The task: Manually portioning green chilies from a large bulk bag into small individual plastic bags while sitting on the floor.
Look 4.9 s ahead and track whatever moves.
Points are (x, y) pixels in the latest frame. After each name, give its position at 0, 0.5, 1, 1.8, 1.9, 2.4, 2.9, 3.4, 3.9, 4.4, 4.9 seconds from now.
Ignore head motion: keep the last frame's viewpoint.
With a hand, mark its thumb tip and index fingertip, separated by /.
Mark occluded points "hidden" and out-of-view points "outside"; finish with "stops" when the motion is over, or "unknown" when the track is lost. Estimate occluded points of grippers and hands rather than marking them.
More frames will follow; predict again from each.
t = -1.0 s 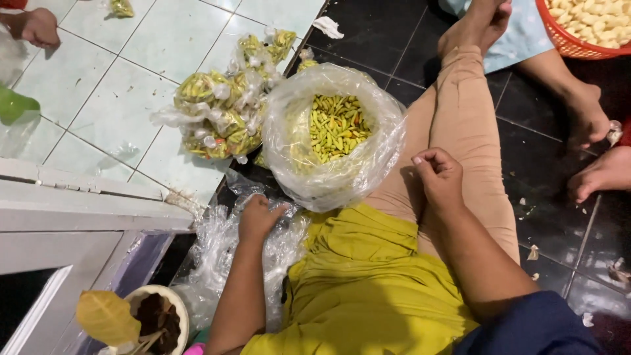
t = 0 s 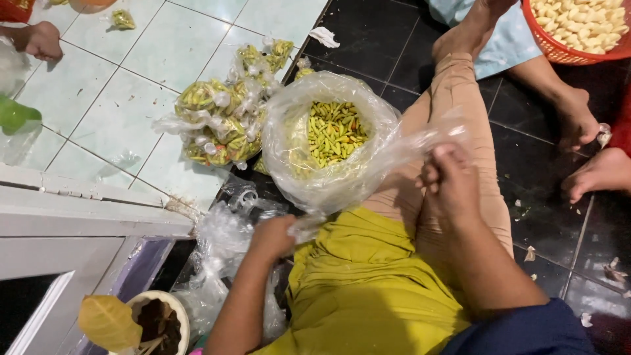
small clear plastic bag: (394, 163) (376, 167) (366, 165) (348, 189) (359, 192) (369, 178) (380, 161) (347, 149) (363, 160) (362, 166) (364, 168)
left hand: (292, 240)/(295, 230) (307, 193)/(306, 168) (354, 196)/(347, 194) (327, 159)/(325, 162) (349, 170)/(347, 171) (350, 156)/(347, 152) (375, 202)/(372, 199) (342, 178)/(334, 172) (370, 220)/(346, 193) (379, 231)/(347, 197) (365, 211)/(357, 200)
right hand: (440, 149)/(442, 154) (420, 158)/(422, 163) (397, 176)/(392, 151) (371, 192)/(368, 184) (375, 178)/(369, 163) (371, 174)/(370, 181) (395, 145)/(396, 153) (360, 175)/(362, 180) (370, 166)/(373, 172) (377, 172)/(378, 161) (377, 174)/(382, 161)

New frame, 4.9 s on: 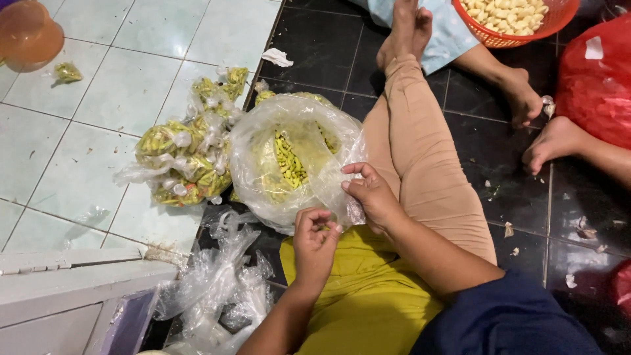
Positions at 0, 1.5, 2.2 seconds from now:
small clear plastic bag: (333, 180) (331, 227) (345, 237)
left hand: (341, 223)/(331, 214) (315, 221)/(321, 231) (340, 237)/(331, 236)
right hand: (346, 184)/(349, 171) (344, 218)/(339, 222) (348, 220)/(340, 217)

